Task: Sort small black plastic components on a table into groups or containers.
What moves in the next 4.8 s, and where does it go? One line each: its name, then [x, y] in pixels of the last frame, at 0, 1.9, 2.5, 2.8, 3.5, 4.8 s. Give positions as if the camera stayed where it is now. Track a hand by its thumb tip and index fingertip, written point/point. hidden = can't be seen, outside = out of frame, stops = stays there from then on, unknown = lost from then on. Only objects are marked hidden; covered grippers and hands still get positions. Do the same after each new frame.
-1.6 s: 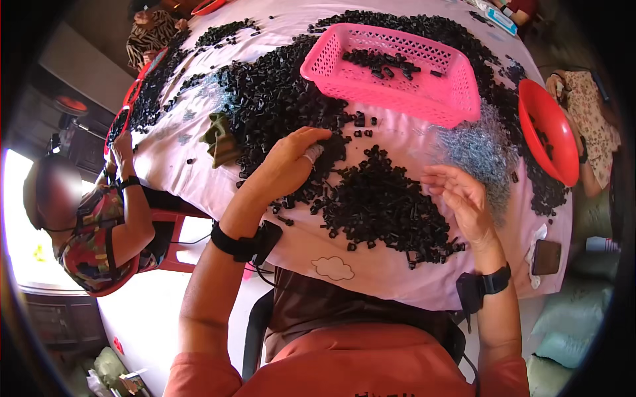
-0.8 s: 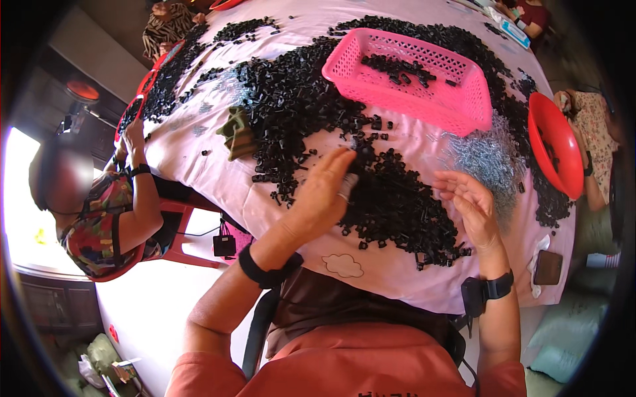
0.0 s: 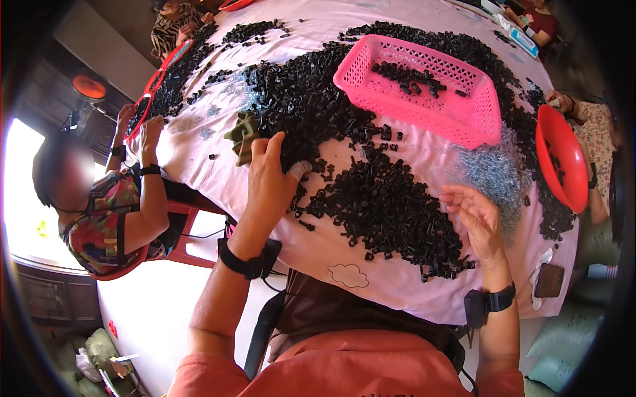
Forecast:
left hand: [303, 166]/[279, 134] [320, 121]/[334, 120] [320, 152]/[328, 135] [304, 185]/[342, 163] [331, 185]/[337, 173] [334, 147]/[349, 135]

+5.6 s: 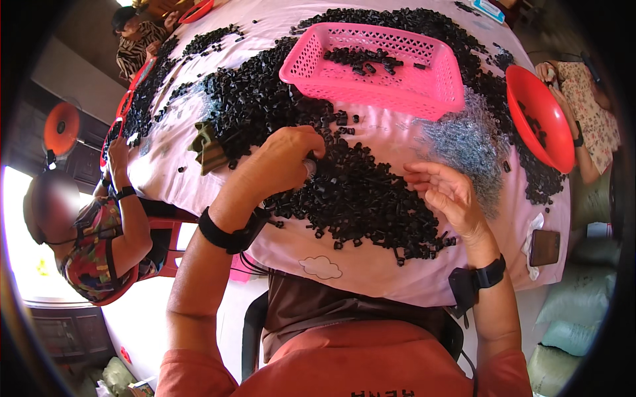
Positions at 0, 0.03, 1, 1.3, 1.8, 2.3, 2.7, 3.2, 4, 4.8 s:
left hand: [303, 163]/[320, 153] [301, 163]/[318, 152] [316, 144]/[334, 135] [331, 142]/[352, 136] [333, 101]/[341, 96] [351, 114]/[356, 113] [324, 126]/[333, 125] [294, 131]/[305, 127] [306, 135]/[321, 130] [278, 148]/[294, 146]

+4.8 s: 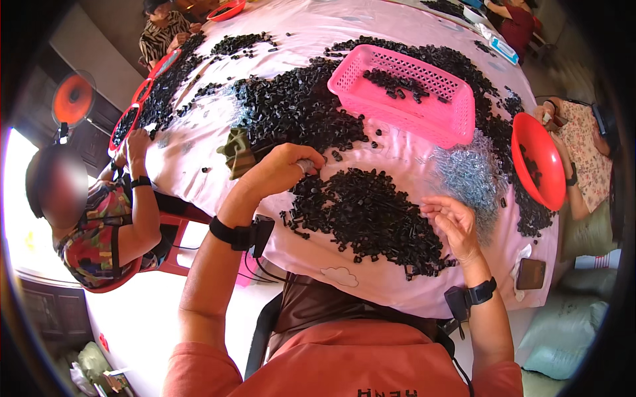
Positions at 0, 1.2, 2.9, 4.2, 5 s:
heap of small black plastic components: [365, 216] [365, 216] [380, 219] [397, 231] [392, 235]
left hand: [306, 165]/[320, 165] [287, 169]/[305, 160] [319, 188]/[321, 166] [396, 201]/[404, 187] [424, 214]/[431, 197]
right hand: [435, 216]/[427, 200] [437, 213]/[427, 199] [458, 225]/[452, 213] [449, 233]/[447, 213] [453, 232]/[449, 212]

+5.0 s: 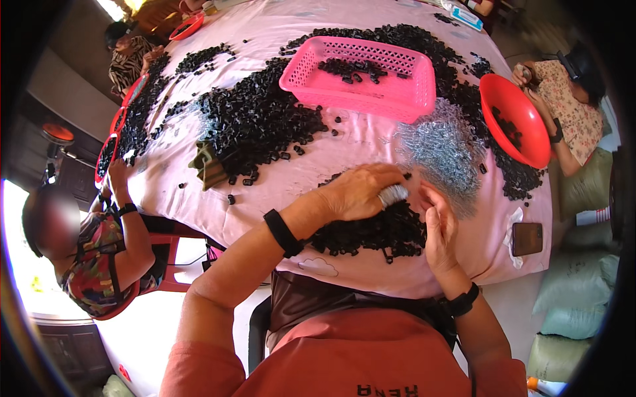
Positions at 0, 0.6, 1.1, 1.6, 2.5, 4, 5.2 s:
left hand: [397, 193]/[403, 175] [323, 172]/[329, 163] [333, 203]/[353, 188] [339, 197]/[350, 189] [323, 178]/[332, 173] [291, 196]/[298, 192] [279, 193]/[284, 185]
right hand: [430, 207]/[424, 188] [422, 205]/[414, 183] [429, 186]/[412, 173] [446, 203]/[424, 180] unknown

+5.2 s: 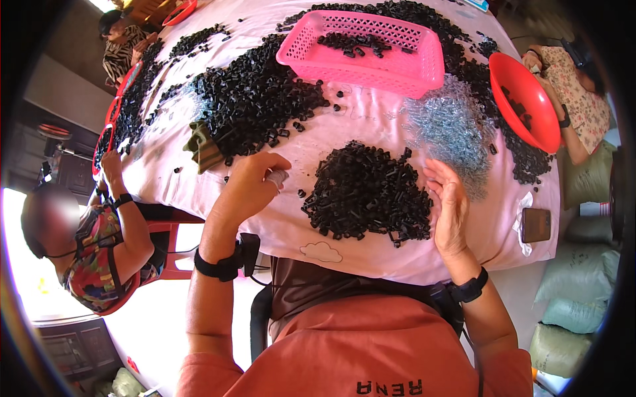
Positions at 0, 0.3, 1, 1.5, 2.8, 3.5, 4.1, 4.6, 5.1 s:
small black plastic component: hidden hidden [326, 193] [286, 151] [277, 154] stops
left hand: [279, 172]/[284, 164] [289, 195]/[295, 184] [322, 200]/[335, 187] [283, 153]/[282, 135] [304, 203]/[321, 190] [299, 203]/[322, 193] [285, 168]/[295, 154] [298, 206]/[327, 194] [302, 192]/[306, 185]

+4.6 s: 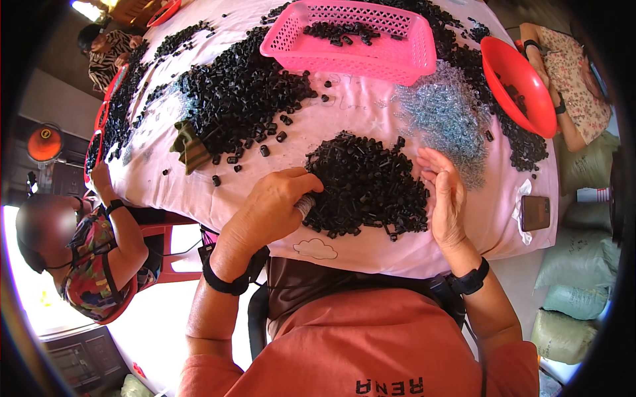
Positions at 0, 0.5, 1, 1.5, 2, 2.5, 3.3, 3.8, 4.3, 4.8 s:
left hand: [288, 202]/[318, 188] [292, 188]/[296, 179] [297, 174]/[306, 160] [306, 176]/[316, 165] [308, 178]/[324, 160] [310, 180]/[323, 169] [320, 182]/[337, 171] [305, 169]/[312, 157] [317, 155]/[334, 140] [299, 154]/[311, 141]

